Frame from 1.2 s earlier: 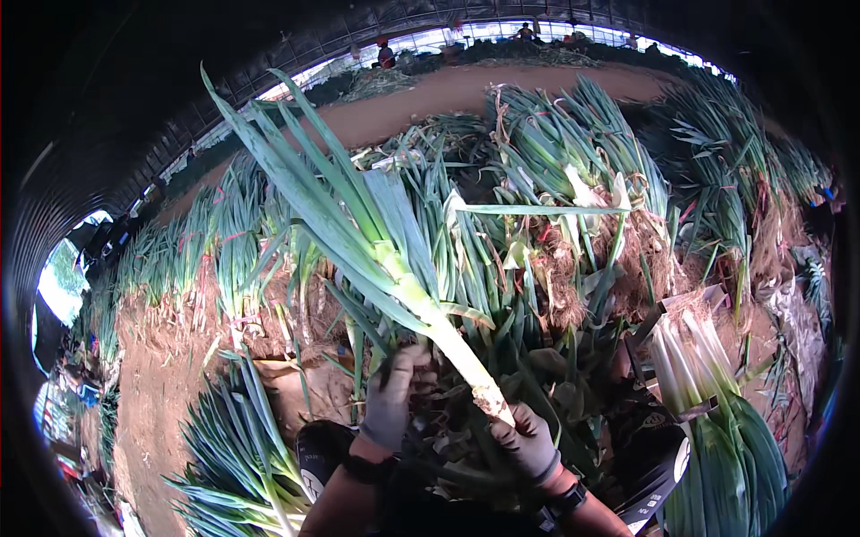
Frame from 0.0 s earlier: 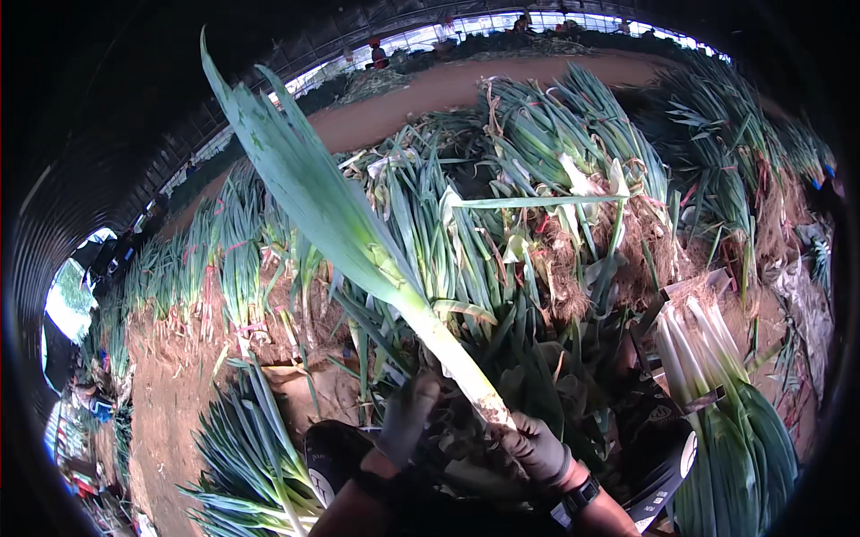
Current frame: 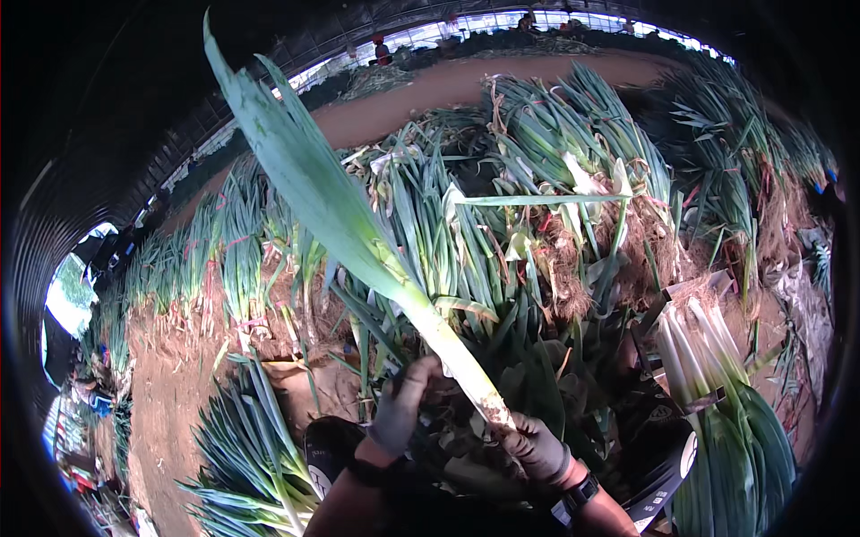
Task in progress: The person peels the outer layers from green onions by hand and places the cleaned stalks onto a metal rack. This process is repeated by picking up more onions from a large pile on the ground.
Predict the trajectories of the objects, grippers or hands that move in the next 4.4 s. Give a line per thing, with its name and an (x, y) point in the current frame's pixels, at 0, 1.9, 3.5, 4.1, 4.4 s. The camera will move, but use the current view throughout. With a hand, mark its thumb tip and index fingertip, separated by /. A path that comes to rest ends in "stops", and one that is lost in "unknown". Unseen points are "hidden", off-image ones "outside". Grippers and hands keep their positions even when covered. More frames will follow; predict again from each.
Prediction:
green onion with long slender white stalk: (390, 274) (362, 343) (371, 325) (336, 332) (319, 327)
left hand: (429, 375)/(451, 371) (423, 399)/(430, 405) (471, 465)/(473, 469) (315, 299)/(333, 306) (311, 284)/(319, 292)
right hand: (505, 437)/(488, 439) (500, 439)/(514, 426) (489, 458)/(494, 450) (457, 450)/(457, 420) (507, 489)/(530, 463)

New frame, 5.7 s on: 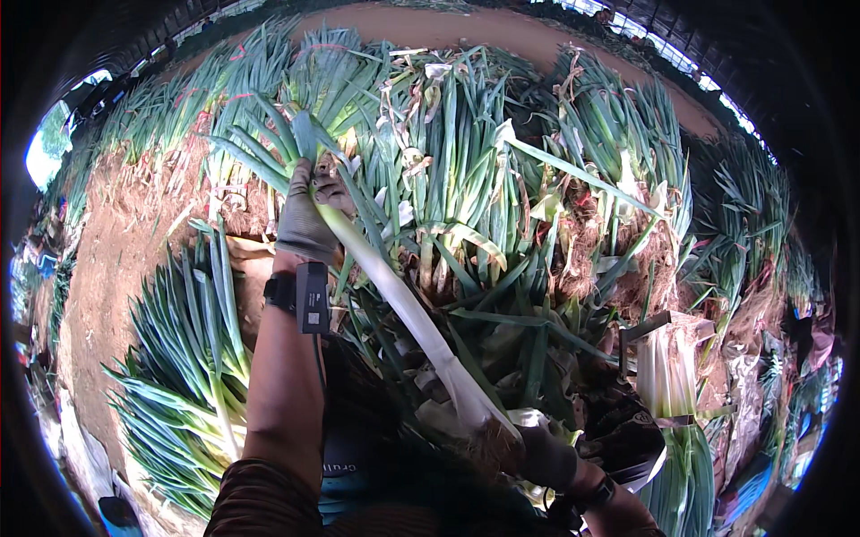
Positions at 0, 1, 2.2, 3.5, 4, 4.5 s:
green onion with long slender white stalk: (336, 222) (270, 243) (248, 429) (238, 394) (237, 378) (223, 368)
left hand: (300, 158)/(316, 171) (217, 195)/(227, 209) (251, 439)/(227, 426) (203, 411)/(190, 357) (217, 393)/(201, 356) (194, 367)/(199, 353)
right hand: (495, 455)/(481, 441) (569, 460)/(582, 437) (420, 394)/(424, 385) (425, 383)/(429, 363) (426, 390)/(434, 372) (544, 340)/(555, 336)

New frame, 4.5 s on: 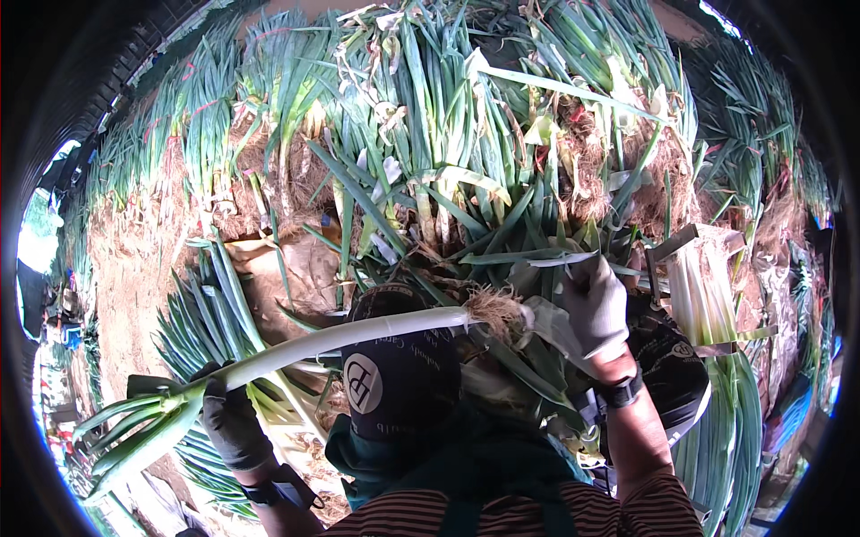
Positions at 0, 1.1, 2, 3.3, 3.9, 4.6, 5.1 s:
green onion with long slender white stalk: (235, 375) (408, 310) (408, 310) (482, 283) (302, 283) (364, 152) (463, 12)
left hand: (206, 381)/(210, 366) (420, 419)/(426, 412) (489, 455)/(490, 445) (331, 424)/(335, 435) (255, 279)/(255, 278) (192, 199)/(190, 207) unknown
right hand: (564, 276)/(576, 270) (587, 476)/(579, 465) (566, 441)/(565, 423) (574, 346)/(579, 322) (549, 309)/(559, 312) (406, 331)/(413, 223) unknown

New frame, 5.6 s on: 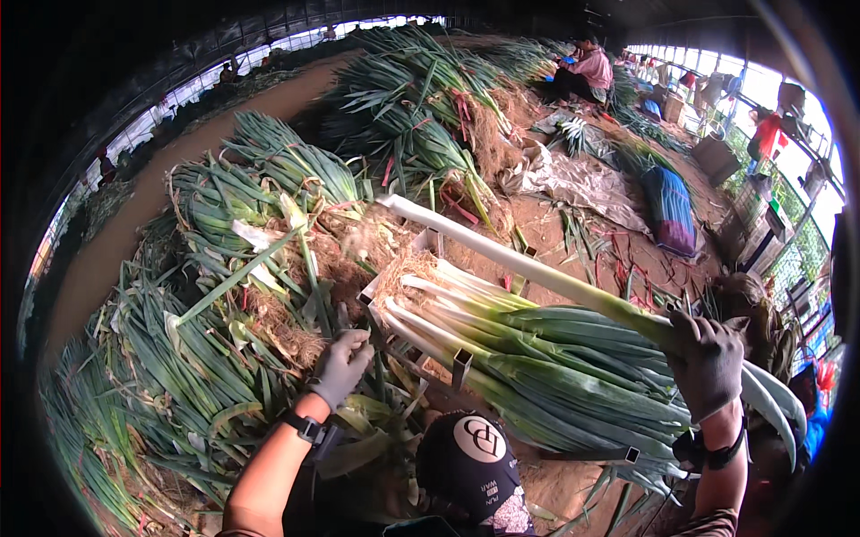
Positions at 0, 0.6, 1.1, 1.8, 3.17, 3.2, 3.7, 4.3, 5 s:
green onion with long slender white stalk: (632, 317) (572, 267) (530, 292) (516, 297) hidden hidden hidden hidden hidden
thick green onion with broad fanned leaves: hidden hidden hidden hidden (237, 395) (237, 395) (237, 395) (232, 401) (188, 378)
left hand: (370, 350)/(367, 338) (508, 341)/(505, 324) (499, 364)/(498, 340) (493, 347)/(492, 327) (185, 489)/(194, 484) (186, 488)/(194, 484) (192, 483)/(201, 480) (196, 482)/(205, 481) (212, 475)/(214, 469)
right hand: (672, 348)/(678, 314) (643, 310)/(638, 286) (583, 346)/(577, 330) (571, 351)/(562, 339) (280, 454)/(273, 437) (275, 452)/(268, 435) (361, 466)/(365, 463) (311, 441)/(319, 428) (248, 395)/(249, 399)

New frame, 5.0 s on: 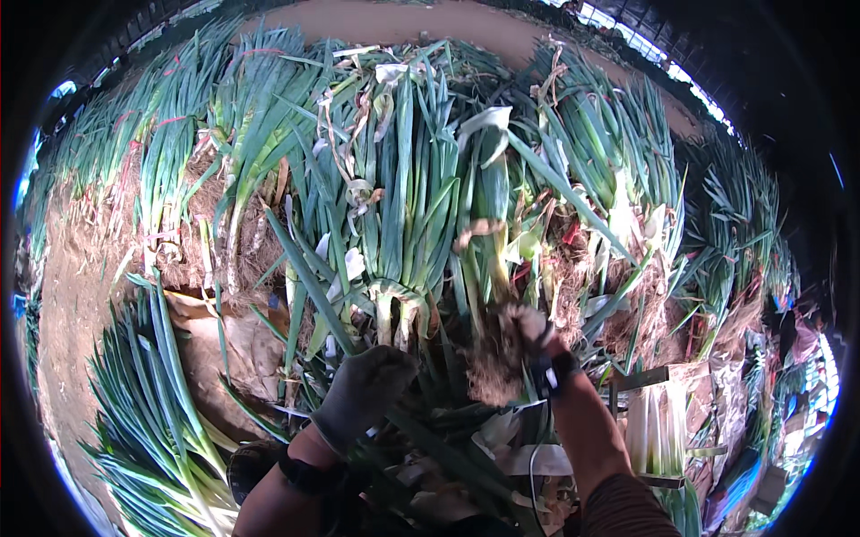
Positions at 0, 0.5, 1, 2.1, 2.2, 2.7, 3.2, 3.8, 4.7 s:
thick green onion with broad fanned leaves: (494, 242) (517, 288) (567, 334) (695, 391) (638, 401) (502, 522) (418, 457) (376, 509) (406, 415)
left hand: (406, 373)/(411, 364) (490, 394)/(499, 404) (432, 362)/(439, 374) (478, 479)/(478, 468) (489, 443)/(490, 437) (478, 475)/(469, 423) (409, 418)/(406, 412) (395, 437)/(389, 399) (436, 429)/(426, 434)
right hand: (501, 312)/(487, 310) (505, 360)/(490, 357) (560, 435)/(558, 414) (573, 512)/(567, 495) (557, 514)/(556, 500) (470, 491)/(480, 459) (454, 488)/(468, 470) (491, 529)/(497, 495) (463, 478)/(486, 457)

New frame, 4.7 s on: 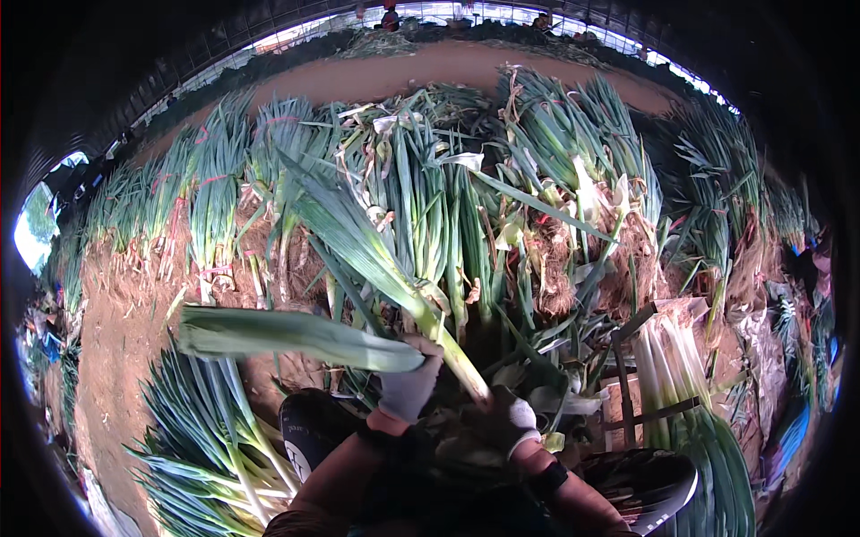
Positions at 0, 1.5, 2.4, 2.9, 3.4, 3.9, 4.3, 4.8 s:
thick green onion with broad fanned leaves: (403, 291) (400, 297) (359, 272) (370, 306) (355, 311) (361, 299) (329, 304) (300, 310)
left hand: (441, 352)/(432, 351) (402, 294)/(428, 280) (356, 256)/(369, 254) (376, 280)/(383, 280) (355, 277)/(359, 280) (360, 271)/(366, 272) (322, 275)/(333, 265) (286, 281)/(290, 277)
right hand: (473, 407)/(493, 393) (420, 345)/(445, 327) (443, 394)/(446, 352) (446, 433)/(455, 408) (477, 461)/(492, 449) (480, 440)/(490, 421) (478, 391)/(485, 378) (508, 459)/(510, 436)

